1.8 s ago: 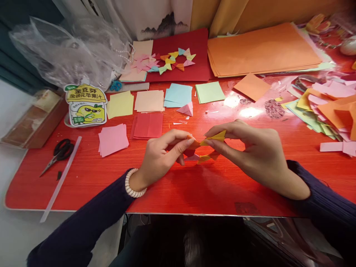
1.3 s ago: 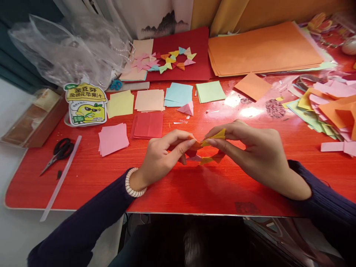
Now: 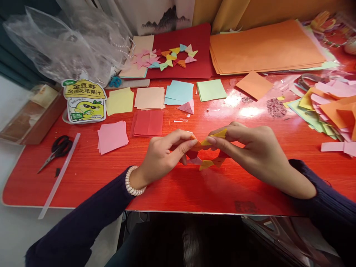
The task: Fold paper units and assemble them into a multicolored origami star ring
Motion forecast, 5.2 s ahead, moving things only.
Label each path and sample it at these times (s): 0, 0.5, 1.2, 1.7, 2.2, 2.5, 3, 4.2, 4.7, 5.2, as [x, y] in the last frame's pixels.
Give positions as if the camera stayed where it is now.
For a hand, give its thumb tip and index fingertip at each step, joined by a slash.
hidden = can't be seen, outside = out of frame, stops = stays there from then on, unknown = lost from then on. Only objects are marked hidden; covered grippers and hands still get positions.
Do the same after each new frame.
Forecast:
multicolored origami star ring: [205, 154] [205, 155] [201, 141] [200, 139] [204, 145] [201, 148] [198, 150] [195, 148] [194, 135] [202, 146]
yellow folded paper unit: [216, 136] [213, 139] [219, 147] [213, 152] [205, 126] [202, 129] [198, 132] [195, 131] [187, 120] [196, 129]
pink folded paper unit: [187, 108] [187, 108] [187, 108] [187, 108] [187, 108] [187, 108] [187, 108] [202, 103] [228, 120] [217, 129]
left hand: [196, 146]/[196, 145] [196, 143]/[195, 144] [190, 150]/[201, 145] [185, 155]/[199, 148] [190, 134]/[188, 134] [194, 137]/[191, 139] [191, 135]/[190, 141] [191, 135]/[187, 140] [189, 128]/[186, 126] [193, 131]/[192, 131]
right hand: [210, 140]/[207, 147] [206, 145]/[206, 151] [212, 149]/[210, 143] [215, 147]/[212, 156] [214, 126]/[211, 135] [204, 128]/[204, 138] [201, 132]/[201, 140] [200, 105]/[206, 108] [224, 115]/[220, 106] [212, 127]/[208, 127]

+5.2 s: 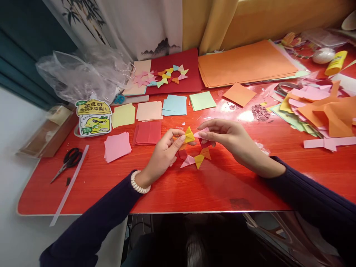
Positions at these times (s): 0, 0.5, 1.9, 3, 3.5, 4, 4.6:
multicolored origami star ring: [195, 149] [195, 150] [197, 156] [200, 152] stops
yellow folded paper unit: [189, 135] [188, 135] [187, 141] [190, 143] stops
left hand: [186, 137]/[186, 137] [185, 137]/[187, 134] [188, 143]/[186, 138] [192, 149]/[188, 144] stops
right hand: [201, 132]/[199, 132] [203, 132]/[201, 129] [203, 141]/[201, 131] [205, 142]/[207, 145] [205, 143]/[206, 144] stops

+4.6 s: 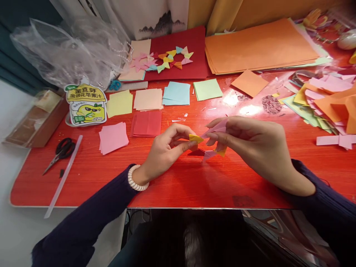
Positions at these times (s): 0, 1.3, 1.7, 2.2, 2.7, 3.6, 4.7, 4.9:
multicolored origami star ring: [206, 148] [206, 153] [206, 154] [207, 155] [207, 157] [197, 155] [195, 154] [196, 151]
pink folded paper unit: [217, 128] [215, 130] [215, 130] [215, 130] [216, 133] [205, 134] stops
left hand: [196, 144]/[194, 138] [196, 145]/[194, 139] [194, 144]/[194, 138] [196, 146]/[197, 140] [196, 146]/[197, 140] [196, 140]/[195, 136] [192, 134]/[193, 132] [192, 135]/[194, 139]
right hand: [212, 134]/[211, 136] [211, 139]/[211, 142] [212, 138]/[211, 142] [212, 136]/[210, 143] [214, 138]/[204, 127] [202, 137]/[204, 139] [200, 136]/[211, 142] [205, 131]/[213, 138]

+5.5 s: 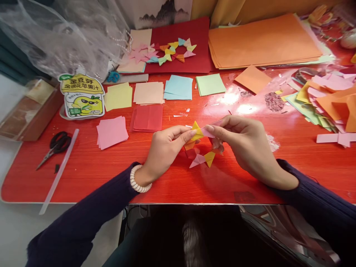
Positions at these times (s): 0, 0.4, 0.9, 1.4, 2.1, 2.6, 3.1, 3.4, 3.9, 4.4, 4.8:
multicolored origami star ring: [201, 148] [201, 148] [203, 150] [205, 141] [202, 140] [203, 143] [205, 143] [205, 144] [205, 144] [207, 149] [204, 146]
yellow folded paper unit: [196, 132] [196, 132] [195, 133] [190, 132] [181, 131] [181, 134] [188, 141] [189, 141] [189, 142] [191, 147] [188, 143]
pink folded paper unit: [208, 131] [208, 130] [208, 129] [202, 124] [192, 123] [194, 126] [195, 129] [195, 129] [195, 129] [198, 134] [194, 130]
left hand: [197, 131]/[199, 134] [199, 131]/[201, 134] [201, 133]/[201, 135] [195, 130]/[193, 118] [199, 127]/[198, 128] [200, 129]/[200, 131] [196, 129]/[201, 133] [197, 129]/[200, 133] [196, 130]/[200, 131] [200, 134]/[203, 139] [197, 129]/[201, 132]
right hand: [207, 127]/[214, 137] [209, 126]/[214, 137] [210, 125]/[209, 125] [212, 123]/[209, 123] [212, 126]/[208, 131] [209, 133]/[206, 136] [209, 134]/[206, 139] [209, 134]/[206, 137] [207, 133]/[206, 136] [207, 135]/[205, 140] [207, 133]/[204, 138]

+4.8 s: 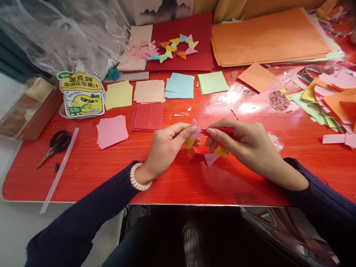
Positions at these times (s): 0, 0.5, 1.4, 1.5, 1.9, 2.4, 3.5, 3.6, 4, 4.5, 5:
left hand: [199, 129]/[203, 132] [199, 128]/[203, 134] [198, 129]/[203, 132] [198, 130]/[203, 132] [201, 131]/[205, 137] [200, 131]/[201, 138] [200, 132]/[200, 139] [199, 131]/[199, 139] [198, 131]/[199, 137] [199, 132]/[200, 138] [201, 132]/[203, 139]

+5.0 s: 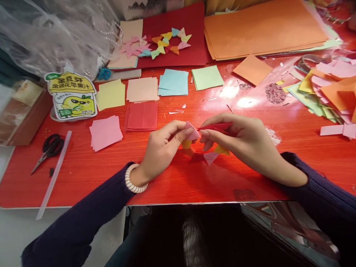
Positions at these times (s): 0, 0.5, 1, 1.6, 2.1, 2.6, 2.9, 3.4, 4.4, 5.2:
multicolored origami star ring: [204, 145] [205, 146] [205, 146] [205, 147] [207, 152] [207, 152] [207, 150] [200, 132] [198, 132] [197, 132]
yellow folded paper unit: [186, 144] [187, 145] [187, 144] [187, 145] [189, 149] [188, 148] [189, 149] [187, 144] [184, 132] [183, 133]
pink folded paper unit: [192, 132] [193, 132] [192, 131] [193, 133] [194, 136] [194, 136] [195, 136] [193, 151] [193, 149] [193, 147]
left hand: [194, 130]/[197, 137] [194, 130]/[197, 136] [193, 130]/[197, 135] [194, 133]/[197, 134] [197, 135]/[198, 140] [195, 135]/[197, 140] [197, 136]/[198, 139] [190, 149]/[199, 147] [190, 150]/[185, 157] [189, 148]/[189, 152]
right hand: [204, 133]/[201, 132] [206, 135]/[203, 137] [205, 136]/[203, 137] [205, 133]/[203, 139] [206, 133]/[206, 144] [207, 133]/[210, 146] [208, 133]/[208, 144] [217, 149]/[201, 155] [217, 148]/[200, 153] [213, 146]/[202, 149]

